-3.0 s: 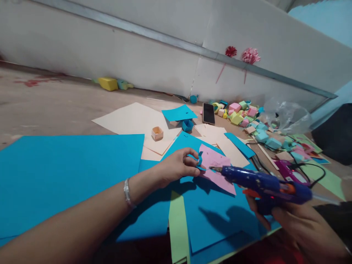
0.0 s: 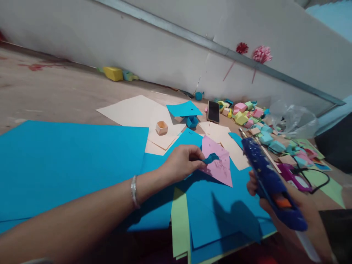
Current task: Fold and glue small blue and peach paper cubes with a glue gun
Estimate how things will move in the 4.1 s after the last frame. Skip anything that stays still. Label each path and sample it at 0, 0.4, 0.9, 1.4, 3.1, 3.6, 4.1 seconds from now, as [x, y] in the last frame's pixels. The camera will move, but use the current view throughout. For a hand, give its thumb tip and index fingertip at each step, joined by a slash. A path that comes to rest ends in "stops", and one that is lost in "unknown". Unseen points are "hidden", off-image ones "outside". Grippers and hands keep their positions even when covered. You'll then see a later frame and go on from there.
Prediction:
blue hot glue gun: [266, 182] [234, 162] [238, 152] [258, 152] [289, 164] [233, 163] [255, 167]

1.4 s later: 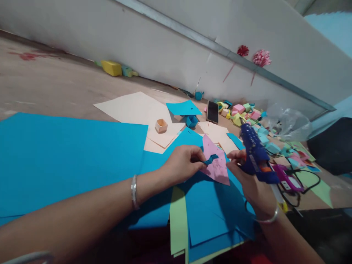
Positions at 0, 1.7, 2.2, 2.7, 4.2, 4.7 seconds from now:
blue hot glue gun: [256, 153] [286, 164] [232, 162] [254, 167] [242, 185] [242, 151]
right hand: [228, 161]/[231, 156] [235, 161]/[248, 164] [211, 170]/[216, 164] [230, 174]/[229, 167] [232, 193]/[241, 200] [212, 167]/[222, 164]

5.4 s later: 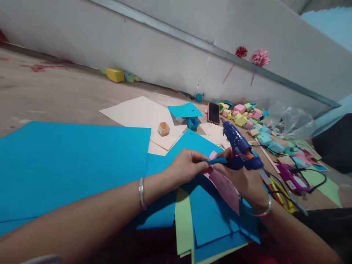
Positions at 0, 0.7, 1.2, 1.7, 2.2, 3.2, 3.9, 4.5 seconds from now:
blue hot glue gun: [241, 147] [241, 145] [251, 147] [236, 153] [233, 149] hidden [240, 186] [243, 186]
small folded blue paper strip: [217, 161] [216, 163] [215, 162] [212, 164] [214, 165] [207, 156] stops
left hand: [211, 167]/[216, 169] [210, 169]/[214, 167] [212, 168]/[212, 169] [211, 169]/[213, 166] [212, 170]/[215, 169] [206, 160]/[208, 156] [207, 162]/[209, 158] [208, 163]/[210, 158]
right hand: [216, 162]/[222, 159] [215, 162]/[219, 159] [226, 158]/[227, 159] [216, 169]/[219, 161] [217, 167]/[219, 158] unknown

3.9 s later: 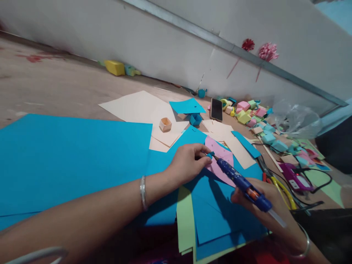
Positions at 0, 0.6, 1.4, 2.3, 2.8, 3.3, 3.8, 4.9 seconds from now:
blue hot glue gun: [243, 185] [246, 185] [239, 148] [238, 148] [241, 143] [222, 150] [226, 148] [230, 157]
small folded blue paper strip: [211, 155] [211, 155] [215, 159] [213, 157] [215, 160] [212, 162] stops
left hand: [210, 160]/[212, 156] [211, 161]/[212, 156] [212, 165]/[211, 160] [214, 166]/[215, 157] [219, 169]/[216, 165] [206, 165]/[214, 169] [211, 167]/[217, 165] [207, 167]/[215, 164]
right hand: [231, 195]/[241, 204] [236, 196]/[245, 201] [218, 163]/[221, 157] [222, 164]/[222, 153] [228, 156]/[228, 152] [216, 162]/[220, 157] [216, 163]/[220, 154] [214, 169]/[221, 156]

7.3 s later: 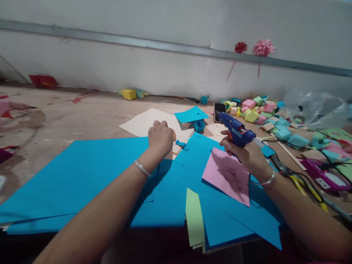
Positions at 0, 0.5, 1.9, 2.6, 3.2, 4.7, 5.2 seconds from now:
blue hot glue gun: [237, 130] [228, 142] [227, 142] [223, 145] [259, 158] [245, 187] [245, 187]
small folded blue paper strip: [181, 144] hidden hidden hidden hidden [201, 134] [203, 129]
small peach paper cube: [173, 136] [189, 129] [191, 129] [190, 129] [185, 123] [190, 128] [189, 123]
left hand: [173, 135]/[174, 139] [191, 132]/[193, 130] [193, 127]/[194, 127] [194, 128]/[195, 128] [184, 120]/[184, 121] [189, 124]/[191, 127] [194, 132]/[193, 133]
right hand: [224, 141]/[223, 136] [217, 153]/[218, 153] [213, 157]/[222, 161] [214, 158]/[221, 164] [260, 170]/[251, 157] [200, 140]/[200, 133] [206, 132]/[203, 127]

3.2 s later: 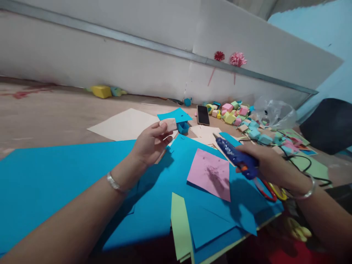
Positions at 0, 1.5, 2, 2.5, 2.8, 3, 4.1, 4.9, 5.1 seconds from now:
blue hot glue gun: [238, 158] [227, 186] stops
small folded blue paper strip: hidden [185, 137] [187, 132] [185, 128] [185, 129] [185, 129] [182, 127] [182, 136] [182, 137]
small peach paper cube: [169, 125] [173, 131] [172, 126] [175, 127] [176, 126] [176, 126] [174, 126] [177, 128] [178, 128]
left hand: [168, 122]/[168, 123] [173, 127]/[175, 130] [179, 135]/[177, 136] [181, 135]/[180, 136] [180, 134]/[181, 137] [181, 135]/[181, 136] [180, 134]/[180, 134] [180, 135]/[181, 136] [180, 136]/[182, 138]
right hand: [239, 168]/[232, 156] [185, 143]/[185, 136] [191, 134]/[188, 130] [193, 132]/[186, 126] [192, 132]/[186, 128] [191, 132]/[185, 129] [186, 134]/[184, 127] [187, 138]/[186, 129] [189, 141]/[187, 130]

